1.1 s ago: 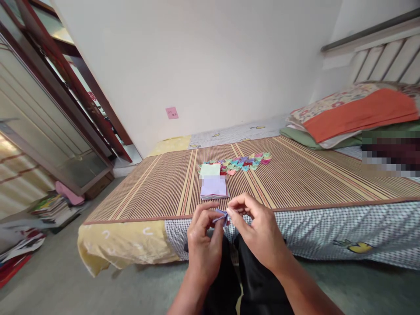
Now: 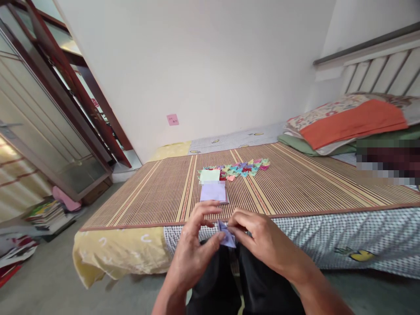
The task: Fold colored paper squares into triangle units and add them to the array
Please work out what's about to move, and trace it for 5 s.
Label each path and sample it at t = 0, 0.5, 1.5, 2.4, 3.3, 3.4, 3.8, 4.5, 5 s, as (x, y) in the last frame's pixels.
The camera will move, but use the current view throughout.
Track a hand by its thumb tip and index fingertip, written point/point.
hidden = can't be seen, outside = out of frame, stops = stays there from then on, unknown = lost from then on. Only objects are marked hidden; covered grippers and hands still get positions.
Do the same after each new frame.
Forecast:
small folded purple paper: (226, 234) (227, 236) (215, 228) (217, 225) (215, 232) stops
left hand: (223, 230)/(222, 214) (225, 230)/(224, 236) (218, 228)/(220, 233) (214, 227)/(220, 232) (216, 233)/(222, 239) (215, 231)/(220, 239) (215, 233)/(219, 240) (215, 231)/(220, 237) (216, 230)/(222, 233)
right hand: (231, 226)/(233, 235) (231, 223)/(232, 232) (225, 223)/(225, 228) (229, 223)/(224, 225) (230, 231)/(223, 244) (230, 232)/(222, 245) (225, 236)/(221, 246) (226, 229)/(225, 239) (227, 226)/(223, 235)

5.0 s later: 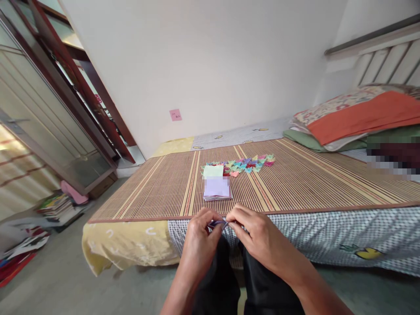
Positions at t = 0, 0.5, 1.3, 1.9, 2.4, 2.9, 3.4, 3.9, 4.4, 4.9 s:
left hand: (220, 224)/(226, 227) (220, 222)/(227, 225) (218, 214)/(216, 206) (213, 214)/(214, 213) (217, 217)/(218, 220) (219, 216)/(217, 217) (217, 216)/(216, 218) (218, 211)/(220, 220) (213, 206)/(229, 214) (216, 212)/(228, 216)

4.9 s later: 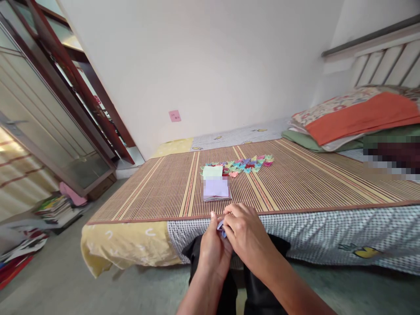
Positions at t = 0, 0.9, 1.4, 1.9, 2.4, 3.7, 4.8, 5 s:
small folded purple paper: (222, 227) (222, 232) (219, 236) (220, 235) (218, 234) (219, 236) (215, 236) (215, 236)
left hand: (216, 212)/(227, 216) (218, 214)/(229, 217) (211, 214)/(225, 220) (212, 214)/(223, 224) (213, 215)/(226, 220) (209, 217)/(223, 220) (209, 217)/(221, 220) (209, 217)/(218, 224)
right hand: (225, 219)/(227, 231) (227, 228)/(227, 239) (226, 231)/(225, 242) (226, 232)/(221, 241) (223, 230)/(218, 238) (228, 230)/(221, 234) (222, 232)/(219, 241) (220, 231)/(219, 242)

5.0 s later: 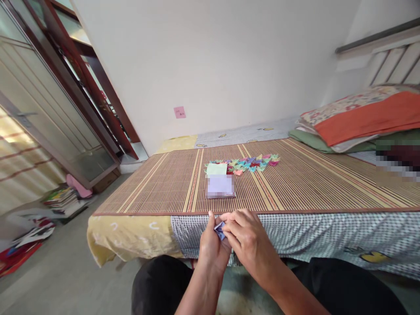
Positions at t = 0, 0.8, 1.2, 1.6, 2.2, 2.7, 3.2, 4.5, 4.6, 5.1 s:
small folded purple paper: (220, 231) (222, 231) (222, 232) (223, 233) (224, 233) (228, 232) (233, 223) (234, 221) (234, 222) (236, 225)
left hand: (213, 213)/(223, 219) (215, 212)/(225, 220) (217, 211)/(223, 220) (217, 213)/(227, 220) (219, 212)/(231, 219) (224, 211)/(237, 219) (229, 216)/(235, 215) (235, 218)/(233, 215) (236, 218)/(234, 215) (239, 219)/(239, 217)
right hand: (225, 227)/(225, 237) (226, 226)/(224, 235) (227, 227)/(225, 234) (227, 227)/(226, 236) (227, 227)/(227, 235) (231, 224)/(231, 231) (239, 223)/(233, 222) (241, 219)/(238, 227) (241, 219)/(238, 228) (239, 220)/(238, 231)

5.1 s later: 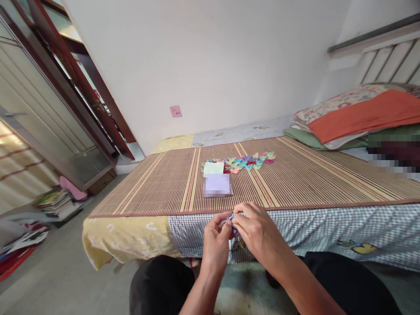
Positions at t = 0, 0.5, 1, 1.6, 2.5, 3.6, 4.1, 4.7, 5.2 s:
small folded purple paper: (232, 223) (227, 221) (230, 224) (233, 226) (229, 226) stops
left hand: (236, 217)/(235, 215) (232, 218)/(234, 215) (229, 212)/(234, 211) (228, 216)/(237, 215) (218, 212)/(233, 215) (218, 210)/(233, 214) (214, 209)/(227, 214) (226, 218)/(226, 215) (225, 217)/(225, 216)
right hand: (235, 218)/(235, 229) (231, 222)/(229, 233) (234, 220)/(231, 228) (237, 220)/(235, 228) (233, 227)/(228, 224) (236, 217)/(236, 223) (238, 222)/(228, 225) (235, 223)/(229, 231) (237, 223)/(229, 226)

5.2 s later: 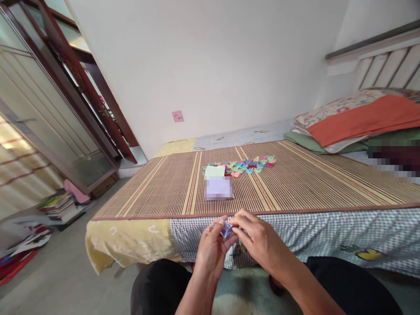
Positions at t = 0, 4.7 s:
right hand: (237, 225)/(229, 228) (230, 172)/(230, 169)

